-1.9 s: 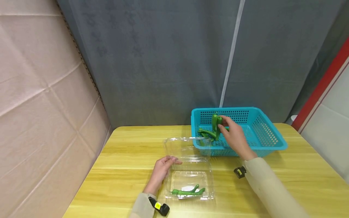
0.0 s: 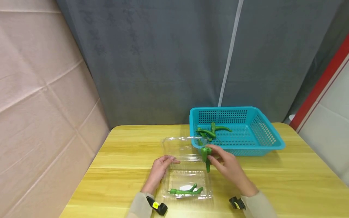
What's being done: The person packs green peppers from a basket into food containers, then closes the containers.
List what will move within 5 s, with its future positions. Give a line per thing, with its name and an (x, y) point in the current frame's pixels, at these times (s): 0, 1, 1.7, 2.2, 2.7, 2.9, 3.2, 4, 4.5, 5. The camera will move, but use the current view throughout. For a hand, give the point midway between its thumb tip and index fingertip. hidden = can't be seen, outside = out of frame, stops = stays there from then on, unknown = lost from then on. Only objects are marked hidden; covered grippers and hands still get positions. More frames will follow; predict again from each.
pair of green peppers: (206, 157) (187, 171) (184, 179) (182, 183) stops
right hand: (208, 154) (189, 170) (187, 178) (186, 181) stops

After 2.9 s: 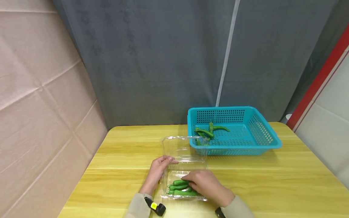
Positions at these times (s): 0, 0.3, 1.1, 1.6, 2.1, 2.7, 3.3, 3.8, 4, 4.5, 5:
right hand: (185, 183) (185, 182) (184, 182) (185, 183) (185, 181) (186, 176) (194, 167) (205, 156) (212, 151) (220, 146) (217, 147)

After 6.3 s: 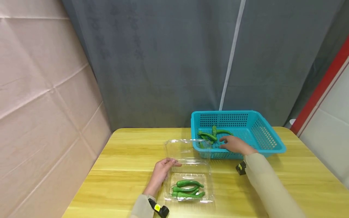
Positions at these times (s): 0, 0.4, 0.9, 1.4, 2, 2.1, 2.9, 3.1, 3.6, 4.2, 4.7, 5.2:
green pepper: hidden hidden hidden (213, 146) (216, 143) (216, 142) (218, 132) (217, 131) (220, 128) (220, 130) (221, 139) (219, 145)
right hand: (219, 145) (219, 148) (222, 151) (223, 153) (224, 149) (222, 149) (224, 137) (223, 136) (222, 132) (221, 133) (222, 144) (219, 150)

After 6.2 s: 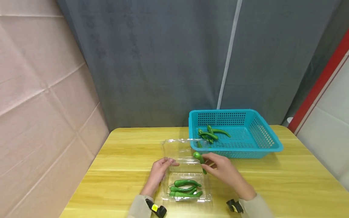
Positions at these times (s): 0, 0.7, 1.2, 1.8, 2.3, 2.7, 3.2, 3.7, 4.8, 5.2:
green pepper: (200, 159) (194, 165) (190, 168) (186, 172) (184, 174) (183, 176) (182, 177) stops
right hand: (201, 164) (196, 168) (193, 173) (189, 176) (189, 176) (190, 178) (190, 179) (191, 180) (190, 182) (189, 181)

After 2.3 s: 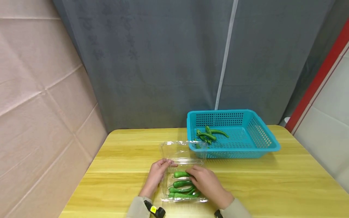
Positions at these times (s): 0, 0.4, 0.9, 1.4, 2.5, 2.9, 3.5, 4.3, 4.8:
right hand: (187, 176) (188, 179) (189, 180) (190, 181) (188, 183) (187, 182) (187, 181) (187, 177) (195, 168)

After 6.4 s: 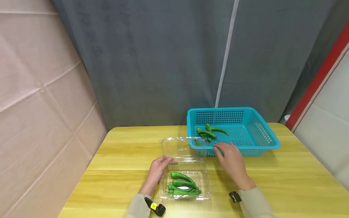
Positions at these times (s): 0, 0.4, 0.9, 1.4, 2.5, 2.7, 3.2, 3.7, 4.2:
right hand: (214, 149) (212, 146) (210, 142) (210, 142) (210, 148) (211, 148) (212, 147) (213, 146) (208, 140)

